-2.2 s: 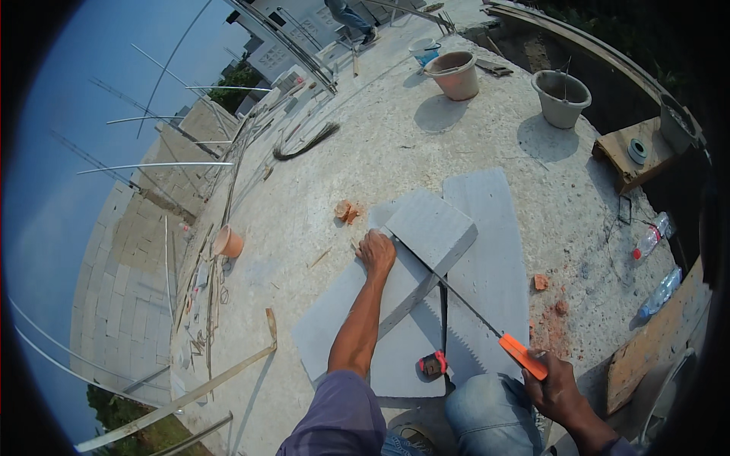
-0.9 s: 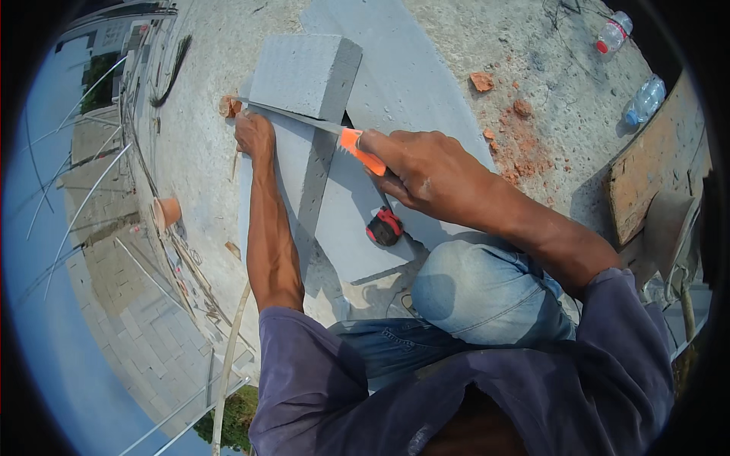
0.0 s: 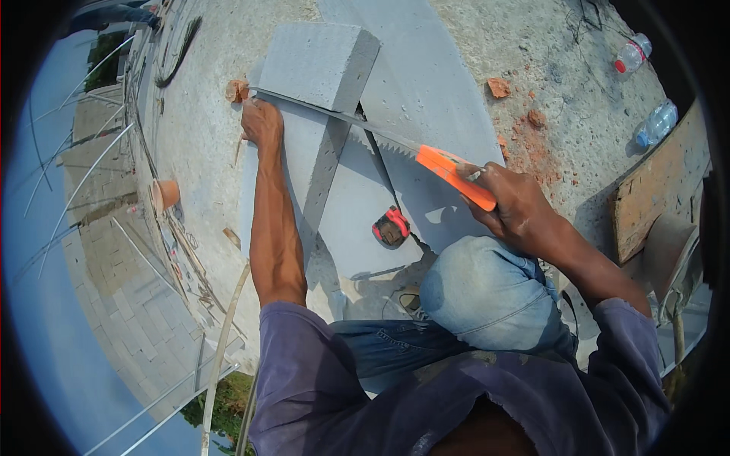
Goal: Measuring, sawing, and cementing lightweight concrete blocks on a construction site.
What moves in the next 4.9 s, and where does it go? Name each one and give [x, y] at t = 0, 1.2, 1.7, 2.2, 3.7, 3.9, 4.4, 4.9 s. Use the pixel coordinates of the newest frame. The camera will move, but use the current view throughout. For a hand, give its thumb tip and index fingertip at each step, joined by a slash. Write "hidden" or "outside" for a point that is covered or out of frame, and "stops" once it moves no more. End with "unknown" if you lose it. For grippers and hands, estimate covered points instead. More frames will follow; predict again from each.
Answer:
hand saw with orange handle: [394, 142] [430, 162] [328, 106] [367, 134] [410, 152] [348, 116] [411, 147] [345, 115]
long grey lightweight concrete block: [300, 165] [300, 158] [306, 155] [291, 165] [300, 147] [306, 158] [303, 149] [303, 147]
right hand: [457, 200]/[449, 165] [491, 211]/[490, 181] [399, 156]/[394, 131] [431, 165]/[431, 143] [480, 201]/[476, 172] [407, 156]/[408, 133] [463, 191]/[467, 165] [425, 174]/[422, 149]

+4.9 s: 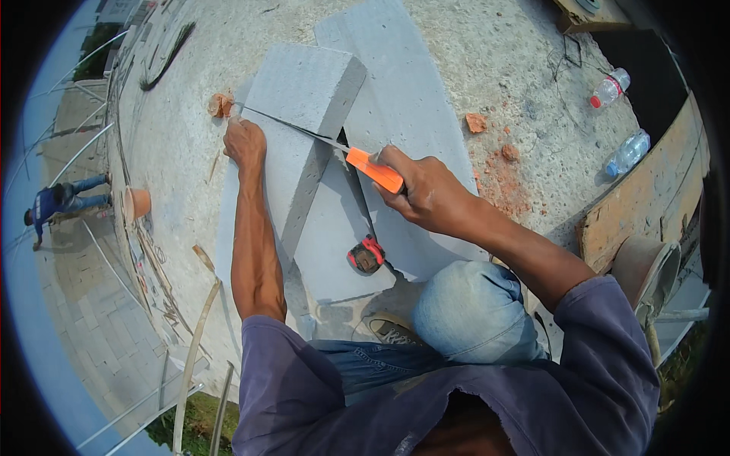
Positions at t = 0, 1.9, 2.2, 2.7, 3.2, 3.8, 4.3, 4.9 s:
hand saw with orange handle: [333, 144] [384, 166] [338, 125] [399, 158] [416, 121] [358, 84] [360, 93] [360, 93]
long grey lightweight concrete block: [287, 171] [289, 174] [292, 161] [277, 185] [269, 193] [263, 198] stops
left hand: [243, 120]/[239, 120] [244, 120]/[242, 122] [249, 115]/[246, 112] [254, 129]/[239, 127] [271, 262]/[257, 264] [282, 364]/[282, 342] [334, 320]/[311, 299] [360, 433]/[350, 364]
right hand: [404, 204]/[403, 181] [431, 204]/[431, 183] [399, 171]/[397, 151] [468, 201]/[477, 194] [534, 246]/[535, 238] [443, 225]/[440, 187] [441, 348]/[469, 290] [423, 427]/[445, 407]

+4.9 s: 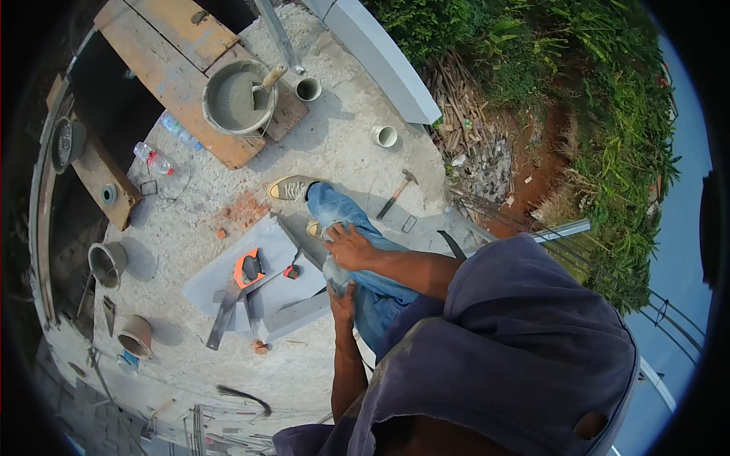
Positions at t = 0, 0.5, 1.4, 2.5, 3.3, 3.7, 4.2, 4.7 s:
bucket of grey mortar: [240, 98] [240, 98] [232, 93] [400, 210] [415, 227] stops
trowel with wooden handle: [261, 87] [261, 87] [261, 87] [349, 218] [395, 244] [405, 237] [415, 244] [403, 239]
claw hammer with red and black handle: [397, 193] [397, 193] [397, 193] [397, 193] [397, 193] [396, 194] [376, 203] [375, 198]
left hand: [350, 280]/[327, 282] [290, 270]/[285, 273] [205, 118]/[210, 114] [403, 216]/[399, 219] [416, 182]/[426, 178] [406, 181]/[416, 180] [372, 190]/[381, 189] [336, 166]/[340, 169]
right hand: [337, 257]/[331, 244] [377, 260]/[376, 242] [335, 260]/[340, 243] [373, 233]/[375, 239] [408, 255]/[407, 254] [398, 251]/[406, 249] [404, 256]/[404, 257] [402, 251]/[395, 251]

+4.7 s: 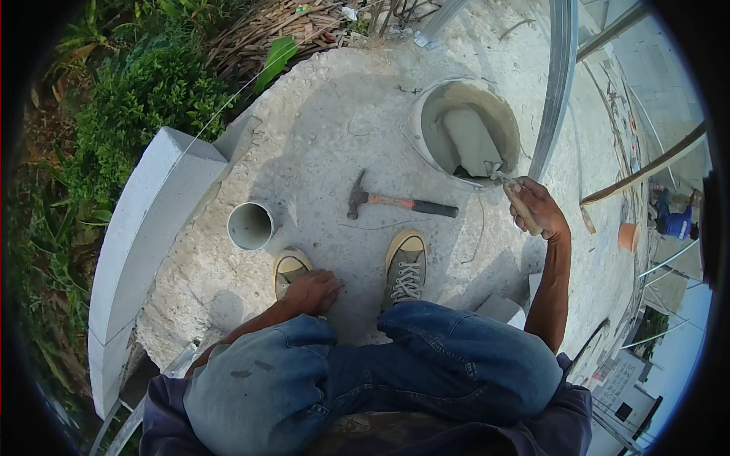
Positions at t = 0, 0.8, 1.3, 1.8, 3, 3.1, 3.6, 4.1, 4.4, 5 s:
trowel with wooden handle: [490, 165] [446, 124] [322, 78] [347, 62] [474, 75] [506, 104] [487, 162] [441, 117] [331, 75] [299, 103]
right hand: [516, 181]/[511, 191] [486, 131]/[473, 136] [342, 86]/[329, 70] [376, 70]/[362, 55] [506, 110]/[510, 110] [535, 146]/[539, 142] [511, 174]/[515, 184] [483, 143]/[475, 150] [335, 77]/[324, 84] [306, 109]/[294, 118]

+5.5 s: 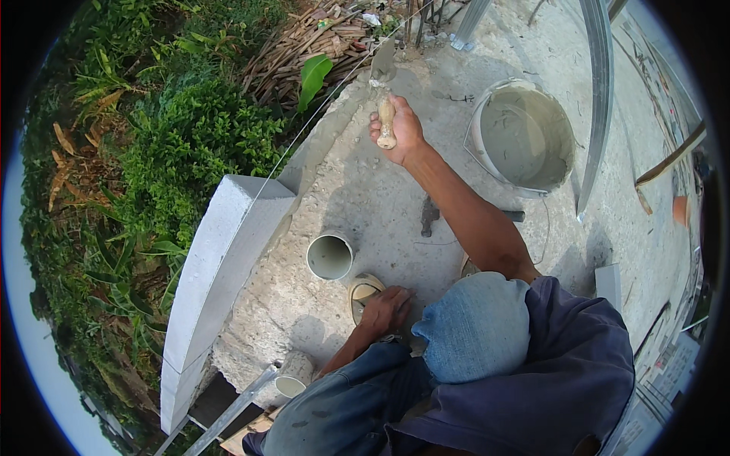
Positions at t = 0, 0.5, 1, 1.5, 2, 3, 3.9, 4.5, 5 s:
trowel with wooden handle: [382, 84] [365, 126] [551, 149] [553, 166] [469, 140] [342, 160] [576, 145] [593, 159] [357, 194]
right hand: [390, 94]/[379, 104] [394, 128]/[381, 141] [592, 202]/[593, 178] [582, 183]/[583, 188] [513, 156]/[509, 166] [370, 163]/[363, 174] [609, 193]/[613, 165] [631, 191]/[622, 175] [382, 251]/[375, 230]

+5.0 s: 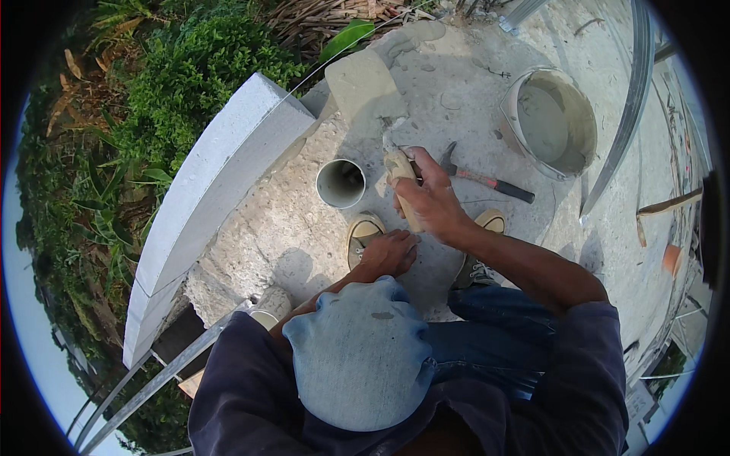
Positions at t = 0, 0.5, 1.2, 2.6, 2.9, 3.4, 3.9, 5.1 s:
long grey lightweight concrete block: [594, 293] [594, 293] [594, 293] [594, 293] [594, 293] [594, 293] [594, 293] [580, 330]
trowel with wooden handle: [383, 123] [329, 160] [324, 126] [330, 123] [297, 127] [496, 171] [570, 155] [570, 155]
left hand: [414, 251]/[416, 239] [406, 253]/[409, 241] [404, 255]/[403, 240] [410, 252]/[412, 240] [409, 249]/[412, 237] [407, 250]/[410, 239] [398, 245]/[399, 238] [523, 157]/[504, 138]
right hand: [398, 184]/[393, 163] [344, 239]/[345, 197] [318, 190]/[325, 157] [338, 165]/[340, 150] [284, 204]/[298, 166] [540, 249]/[534, 200] [557, 214]/[563, 214] [566, 348]/[585, 341]

